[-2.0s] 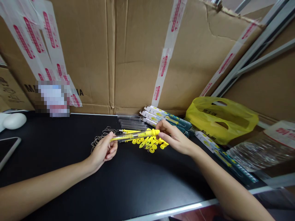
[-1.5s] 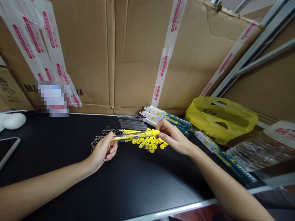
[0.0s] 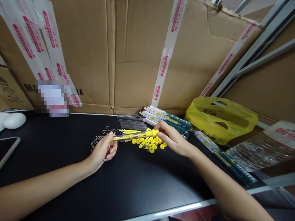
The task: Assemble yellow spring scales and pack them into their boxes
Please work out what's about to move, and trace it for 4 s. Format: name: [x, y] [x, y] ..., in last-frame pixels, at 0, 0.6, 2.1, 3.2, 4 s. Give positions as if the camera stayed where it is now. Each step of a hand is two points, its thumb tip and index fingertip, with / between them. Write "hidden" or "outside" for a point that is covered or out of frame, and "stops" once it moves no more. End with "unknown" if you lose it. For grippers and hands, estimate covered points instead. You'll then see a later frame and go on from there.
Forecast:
small yellow plastic end cap: [157, 132] [156, 133] [156, 135] [157, 128] [161, 128]
left hand: [115, 133]/[115, 143] [115, 133]/[114, 143] [116, 133]/[115, 143] [122, 137]/[116, 145] [126, 144]/[125, 147]
right hand: [156, 132]/[157, 135] [156, 130]/[159, 139] [156, 131]/[157, 141] [157, 128]/[154, 126] [158, 128]/[157, 127]

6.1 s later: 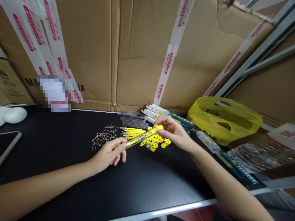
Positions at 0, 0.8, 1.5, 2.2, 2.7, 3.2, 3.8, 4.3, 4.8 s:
yellow spring scale with clear tube: [138, 139] [138, 138] [137, 138] [134, 135] stops
left hand: [127, 144]/[129, 147] [126, 142]/[128, 148] [126, 145]/[126, 148] [123, 138]/[124, 139] [117, 131]/[119, 127] [121, 133]/[119, 136] stops
right hand: [159, 130]/[157, 125] [158, 129]/[156, 127] [156, 128]/[155, 128] [156, 128]/[157, 129] [153, 130]/[155, 129] [152, 130]/[154, 129] [153, 129]/[155, 129] [153, 133]/[153, 127] [153, 133]/[153, 128]

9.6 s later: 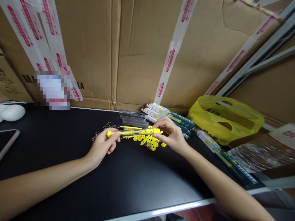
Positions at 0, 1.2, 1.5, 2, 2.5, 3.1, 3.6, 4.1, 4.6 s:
left hand: [121, 131]/[119, 133] [120, 133]/[118, 134] [120, 133]/[117, 135] stops
right hand: [153, 135]/[154, 130] [153, 136]/[154, 130] [151, 137]/[154, 131] [151, 136]/[154, 130] [154, 133]/[155, 127] [152, 135]/[153, 132] [153, 128]/[155, 141] [154, 133]/[153, 128] [152, 135]/[152, 131]

